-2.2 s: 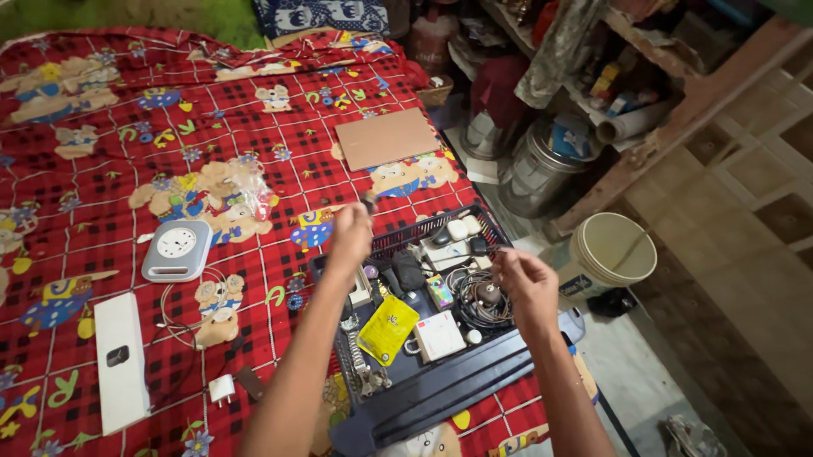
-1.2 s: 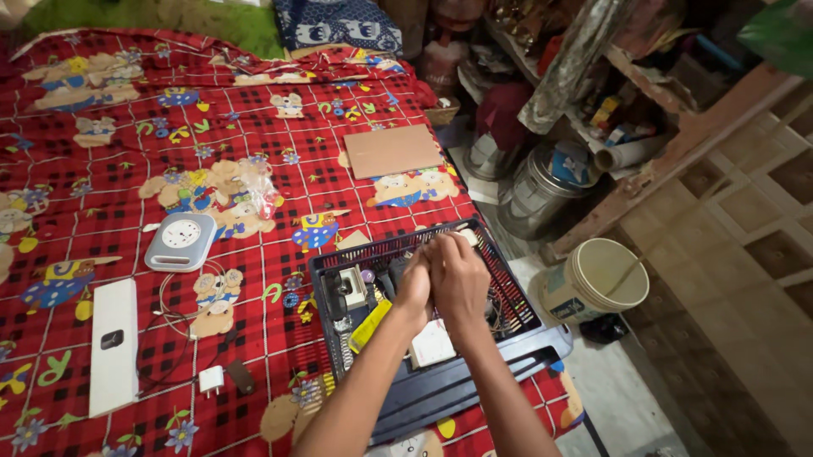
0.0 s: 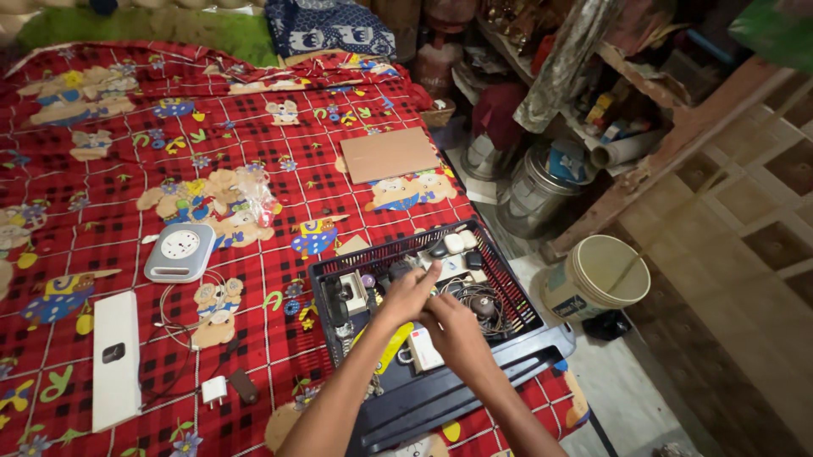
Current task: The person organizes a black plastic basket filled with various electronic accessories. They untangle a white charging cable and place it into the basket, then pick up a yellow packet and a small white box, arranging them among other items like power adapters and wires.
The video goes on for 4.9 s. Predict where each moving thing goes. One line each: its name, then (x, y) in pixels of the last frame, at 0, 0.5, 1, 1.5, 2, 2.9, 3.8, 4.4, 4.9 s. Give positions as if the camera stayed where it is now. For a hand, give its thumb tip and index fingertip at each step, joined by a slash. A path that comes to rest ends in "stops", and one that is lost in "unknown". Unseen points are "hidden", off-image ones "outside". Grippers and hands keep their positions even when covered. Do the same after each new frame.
thin black earphone cable: (432, 293) (439, 317) (410, 287) (453, 294) (450, 294) (440, 294) hidden hidden hidden
yellow packet: (391, 343) (391, 343) (391, 343) (398, 279) (399, 260) (442, 235) (395, 281) (405, 286) (393, 242)
left hand: (435, 265)/(429, 284) (431, 277)/(443, 295) (404, 274)/(410, 289) (403, 326)/(379, 286) (406, 328)/(381, 287) (454, 310)/(417, 258) (466, 314)/(438, 258) (479, 326)/(439, 262) (457, 300)/(421, 240)
right hand: (422, 316)/(427, 309) (429, 312)/(444, 276) (409, 306)/(414, 293) (448, 296)/(458, 306) (448, 294)/(450, 303) (457, 298)/(454, 290) (470, 309)/(458, 311) (468, 328)/(462, 317) (449, 292)/(445, 291)

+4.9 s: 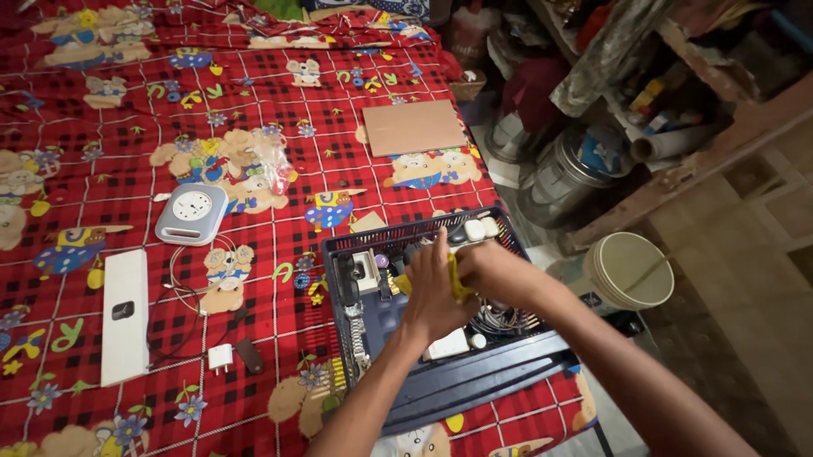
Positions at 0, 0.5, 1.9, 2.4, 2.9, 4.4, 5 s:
yellow packet: (429, 277) (441, 253) (448, 255) (448, 244) (450, 228) (458, 218) (436, 248)
left hand: (470, 296)/(437, 229) (466, 265)/(425, 206) (460, 233)/(440, 217) (453, 225)/(441, 212) (481, 259)/(429, 191) (471, 229)/(437, 199) (447, 229)/(432, 221)
right hand: (463, 288)/(460, 287) (461, 259)/(449, 250) (464, 239)/(465, 226) (467, 231)/(465, 220) (478, 235)/(475, 234) (459, 235)/(462, 216) (458, 256)/(459, 249)

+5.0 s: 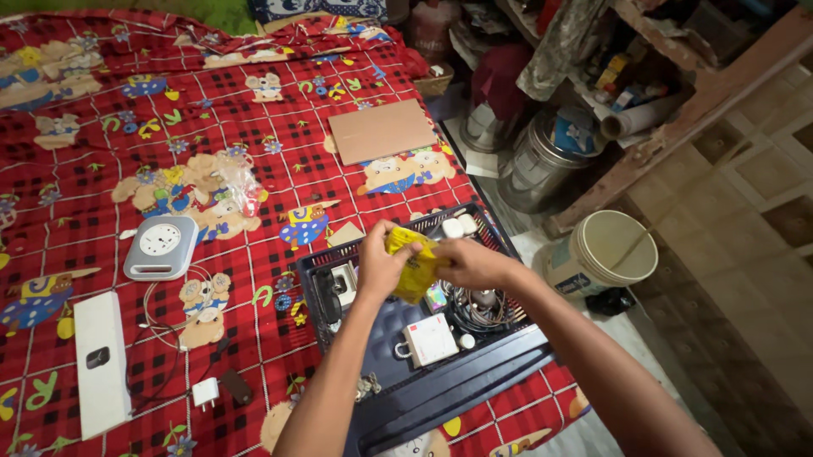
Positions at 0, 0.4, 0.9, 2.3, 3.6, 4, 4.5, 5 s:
yellow packet: (413, 263) (418, 270) (422, 271) (415, 261) (364, 304) (376, 317) (387, 320) (402, 312)
small white box with red logo: (431, 340) (431, 340) (431, 340) (431, 340) (429, 345) (414, 342) (417, 345) (416, 348)
left hand: (422, 242)/(406, 236) (421, 240)/(413, 236) (418, 239)/(411, 234) (403, 226)/(396, 227) (356, 302)/(350, 295) (367, 317)/(357, 312) (375, 325)/(366, 320) (397, 323)/(381, 317)
right hand: (435, 269)/(436, 261) (438, 246)/(444, 229) (438, 251)/(445, 242) (434, 247)/(438, 233) (434, 328)/(433, 316) (414, 348)/(413, 320) (420, 364)/(420, 324) (420, 366)/(417, 328)

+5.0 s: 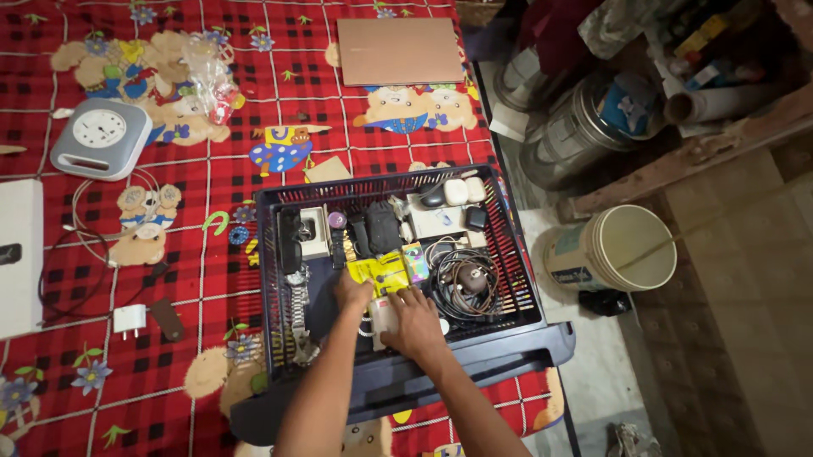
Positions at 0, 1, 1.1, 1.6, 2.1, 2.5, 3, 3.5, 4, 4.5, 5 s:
small white box with red logo: (384, 321) (393, 325) (391, 323) (402, 324) (406, 320) stops
small round white container: (443, 326) (443, 326) (443, 326) (436, 321) (428, 314) hidden hidden hidden (503, 305) stops
white power adapter: (130, 317) (130, 317) (130, 317) (130, 317) (130, 317) (130, 317) (130, 317) (130, 317) (130, 317) (146, 304) (190, 247)
left hand: (373, 281)/(357, 271) (392, 286)/(395, 265) (391, 283)/(395, 265) (364, 310)/(358, 296) (400, 319)/(392, 300) (486, 315)/(491, 308) (484, 313)/(489, 304) (402, 316)/(414, 307) (207, 333)/(195, 314) (181, 312)/(166, 291) (198, 259)/(189, 221)
right hand: (385, 340)/(392, 296) (390, 344)/(392, 302) (391, 344)/(391, 303) (438, 332)/(456, 318) (429, 318)/(438, 304) (521, 311)/(524, 309) (515, 299)/(515, 305) (518, 292)/(519, 294) (327, 288)/(325, 277) (217, 295)/(215, 288) (223, 254)/(233, 240)

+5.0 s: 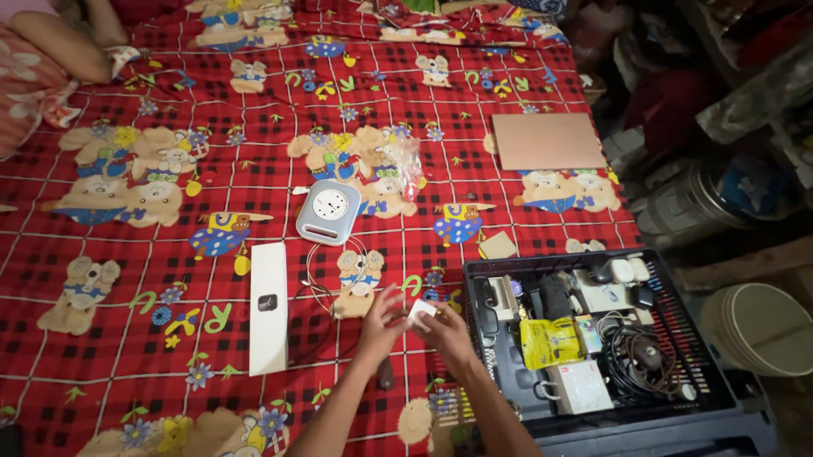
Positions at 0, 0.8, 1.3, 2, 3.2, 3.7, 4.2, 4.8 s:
small white box with red logo: (579, 387) (579, 387) (579, 387) (579, 387) (558, 370) (578, 374) stops
white power adapter: (422, 314) (481, 329) (503, 329) (525, 319) hidden (531, 392) (538, 396) (542, 394)
left hand: (411, 321)/(400, 287) (464, 317)/(474, 312) (473, 310)/(488, 317) (495, 304)/(514, 312) (541, 380)/(552, 372) (520, 387)/(516, 378) (513, 386)/(510, 368) (390, 352)/(391, 344)
right hand: (423, 317)/(423, 303) (509, 327)/(494, 333) (505, 345)/(514, 323) (526, 343)/(546, 309) (569, 384)/(564, 371) (541, 389)/(541, 387) (553, 378)/(541, 365) (506, 375)/(512, 372)

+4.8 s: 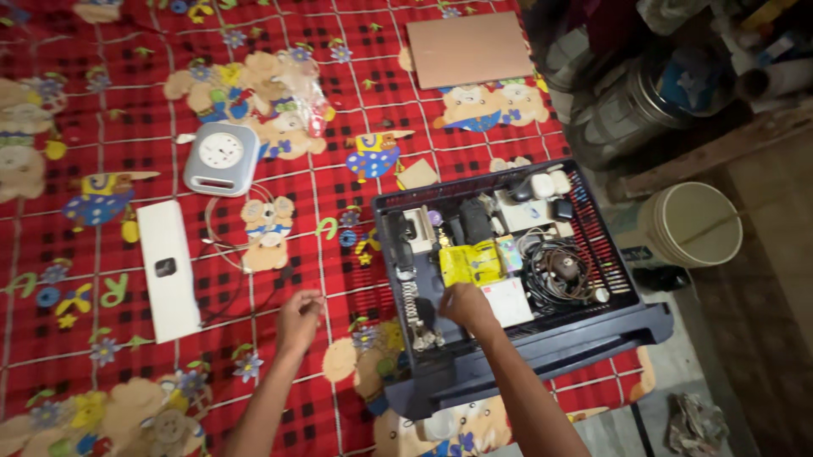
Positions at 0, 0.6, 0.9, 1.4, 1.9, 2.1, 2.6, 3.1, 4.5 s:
bunch of metal keys: (428, 339) (424, 329) (422, 302) (419, 262) (416, 227) stops
dark sunglasses: (399, 241) (399, 241) (399, 241) (399, 241) (386, 225) (391, 227) (393, 221) (406, 226) (436, 280)
left hand: (319, 302)/(320, 294) (314, 339)/(316, 329) (335, 337)/(336, 330) (389, 275)/(393, 262) (402, 255)/(402, 250) (404, 260)/(404, 255) (407, 253)/(409, 250) (405, 252)/(408, 242) (359, 321)/(357, 305)
right hand: (440, 308)/(446, 304) (428, 322)/(439, 312) (418, 330)/(430, 320) (444, 311)/(451, 318) (420, 228)/(422, 221) (413, 224)/(411, 221) (429, 211)/(426, 205) (427, 215)/(423, 211) (438, 301)/(443, 286)

